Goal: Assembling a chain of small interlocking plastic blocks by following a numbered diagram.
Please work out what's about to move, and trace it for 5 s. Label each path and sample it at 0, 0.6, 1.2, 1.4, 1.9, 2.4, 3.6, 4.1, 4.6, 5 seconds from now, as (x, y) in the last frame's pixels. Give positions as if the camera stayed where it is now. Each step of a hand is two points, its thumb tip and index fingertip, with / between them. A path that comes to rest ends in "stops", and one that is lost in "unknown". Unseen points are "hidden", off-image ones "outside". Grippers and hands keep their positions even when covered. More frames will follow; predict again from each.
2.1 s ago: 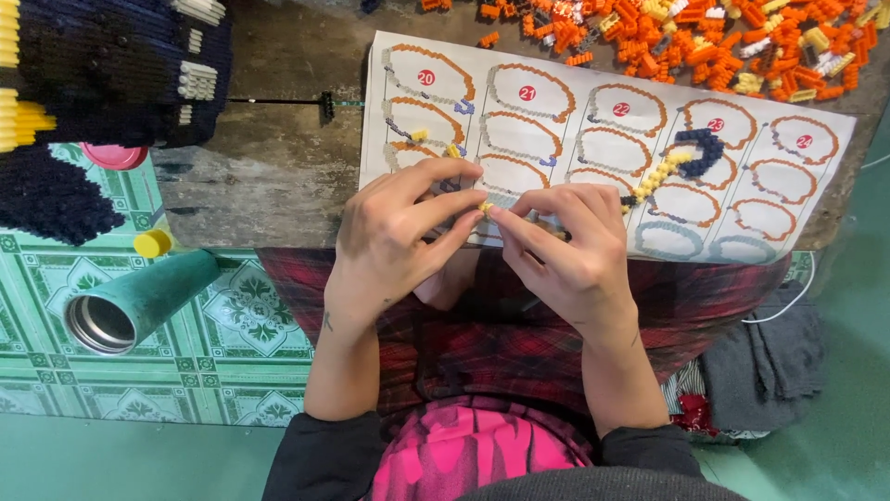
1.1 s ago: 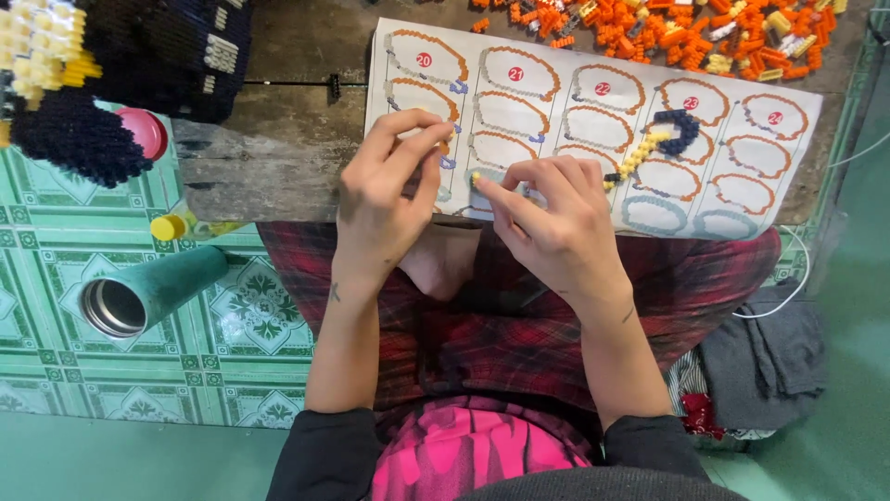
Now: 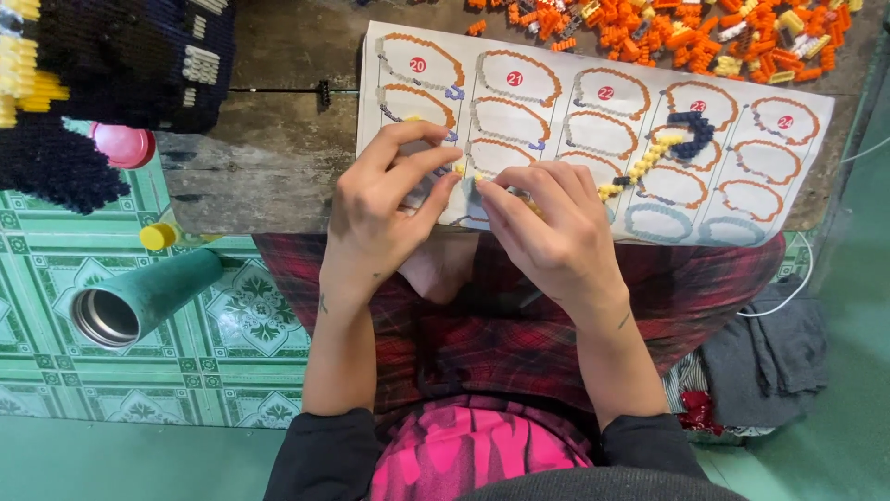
yellow and navy block chain: (616, 185) (598, 178) (597, 179) (597, 177) (601, 181) (606, 181) (579, 177) (577, 176) (563, 194) (549, 227)
small yellow block: (413, 118) (413, 118) (413, 118) (413, 118) (413, 118) hidden (440, 162) (441, 161) hidden hidden
left hand: (455, 169)/(460, 155) (454, 170)/(461, 163) (457, 169)/(461, 163) (456, 169)/(460, 162) (400, 152)/(422, 136) (412, 138)/(418, 132) (431, 166)/(430, 153) (429, 167)/(433, 154) (421, 162)/(430, 140) (424, 161)/(433, 141)
right hand: (491, 191)/(482, 182) (483, 181)/(472, 176) (481, 182)/(471, 174) (484, 180)/(471, 174) (486, 190)/(472, 171) (475, 189)/(466, 178) (464, 172)/(443, 165) (459, 174)/(441, 162) (624, 185)/(594, 163) (591, 213)/(589, 206)

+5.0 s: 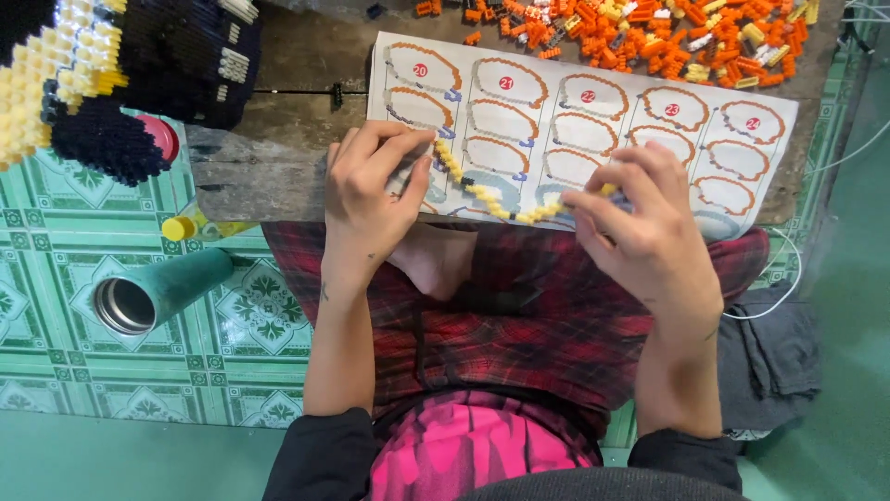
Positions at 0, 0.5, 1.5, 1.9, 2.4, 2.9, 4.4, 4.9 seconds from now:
yellow and navy block chain: (535, 214) (497, 242) (431, 265) (447, 259) (445, 265) (450, 267) (467, 277) (466, 266)
left hand: (424, 154)/(431, 136) (420, 150)/(428, 131) (367, 175)/(381, 172) (337, 490)/(332, 481) unknown
right hand: (574, 203)/(571, 195) (535, 255)/(525, 247) (472, 295)/(451, 289) (493, 289)/(476, 290) (495, 289)/(480, 292) (500, 288)/(489, 292) (517, 291)/(511, 298) (518, 288)/(511, 293)

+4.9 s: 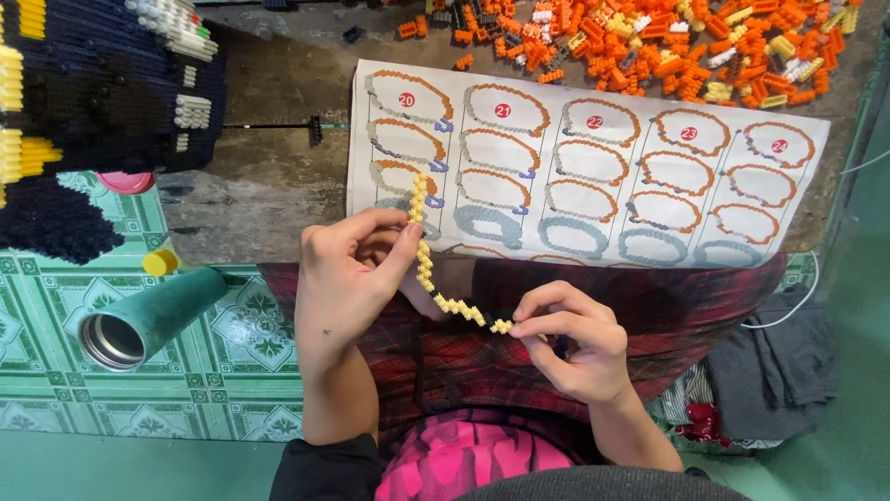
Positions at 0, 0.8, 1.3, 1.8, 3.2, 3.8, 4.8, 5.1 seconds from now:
yellow and navy block chain: (463, 309) (445, 232) (445, 229) (416, 248) (408, 266) stops
small yellow block: hidden hidden hidden hidden (572, 168) (448, 151) stops
left hand: (413, 225)/(414, 230) (392, 140)/(395, 116) (424, 155)/(407, 118) (412, 165)/(417, 122) (429, 168)/(425, 167) (434, 172)/(425, 181) stops
right hand: (519, 329)/(512, 337) (514, 277)/(500, 262) (503, 39)/(491, 28) outside (584, 169)/(573, 175) (466, 151)/(453, 148) (469, 147)/(456, 147) (474, 145)/(453, 144)

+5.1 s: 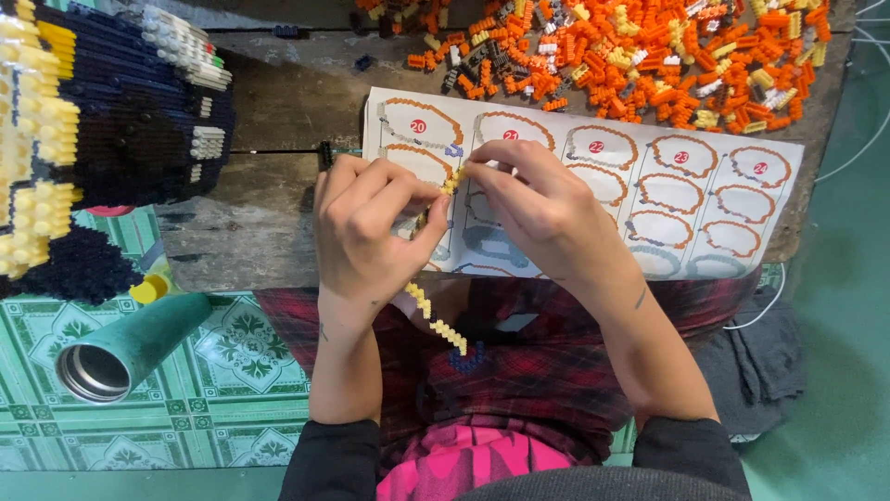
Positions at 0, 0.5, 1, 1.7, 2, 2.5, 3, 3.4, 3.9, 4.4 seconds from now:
small orange block: hidden hidden hidden hidden hidden hidden hidden (569, 195) (523, 186) (478, 179)
left hand: (444, 195)/(436, 203) (446, 194)/(445, 177) (443, 195)/(465, 171) (443, 194)/(462, 170) (438, 191)/(462, 168) (434, 194)/(458, 172) (434, 195)/(458, 172) stops
right hand: (485, 169)/(466, 170) (550, 200)/(534, 200) (542, 204)/(530, 196) (518, 204)/(508, 219) (873, 258)/(860, 249) (615, 75)/(604, 53) (610, 61)/(605, 55) (572, 191)/(578, 185) (532, 191)/(532, 190) (484, 184)/(487, 188)

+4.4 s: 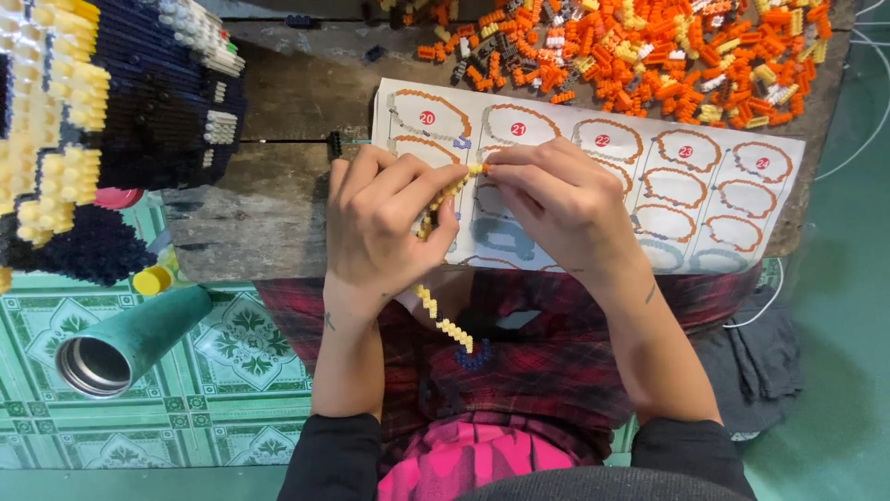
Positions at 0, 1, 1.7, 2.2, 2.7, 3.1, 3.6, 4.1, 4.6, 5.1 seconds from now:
small orange block: hidden hidden (550, 130) (528, 150) (507, 169) stops
right hand: (493, 174)/(495, 177) (513, 119)/(514, 123) (556, 124)/(553, 130) (535, 180)/(539, 175) (510, 182)/(519, 180) (509, 177)/(514, 181) (514, 176)/(510, 177) (508, 181)/(512, 177) stops

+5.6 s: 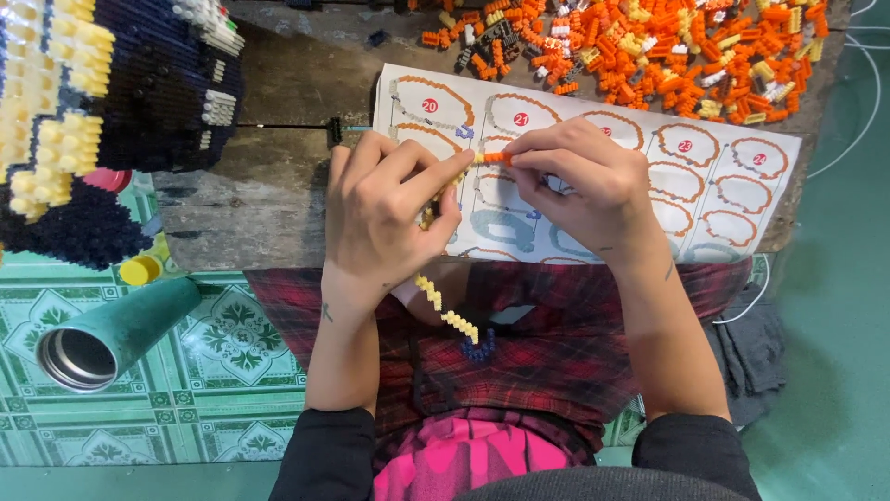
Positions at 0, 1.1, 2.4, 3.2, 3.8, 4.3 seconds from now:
yellow and navy block chain: (430, 288) (428, 291) (446, 276) (460, 257) (451, 261) (449, 259)
small orange block: hidden hidden (572, 145) hidden hidden (507, 153)
right hand: (510, 160)/(516, 168) (501, 60)/(501, 59) (576, 148)/(575, 143) (577, 171)/(580, 172) (523, 164)/(529, 159) (517, 160)/(515, 162)

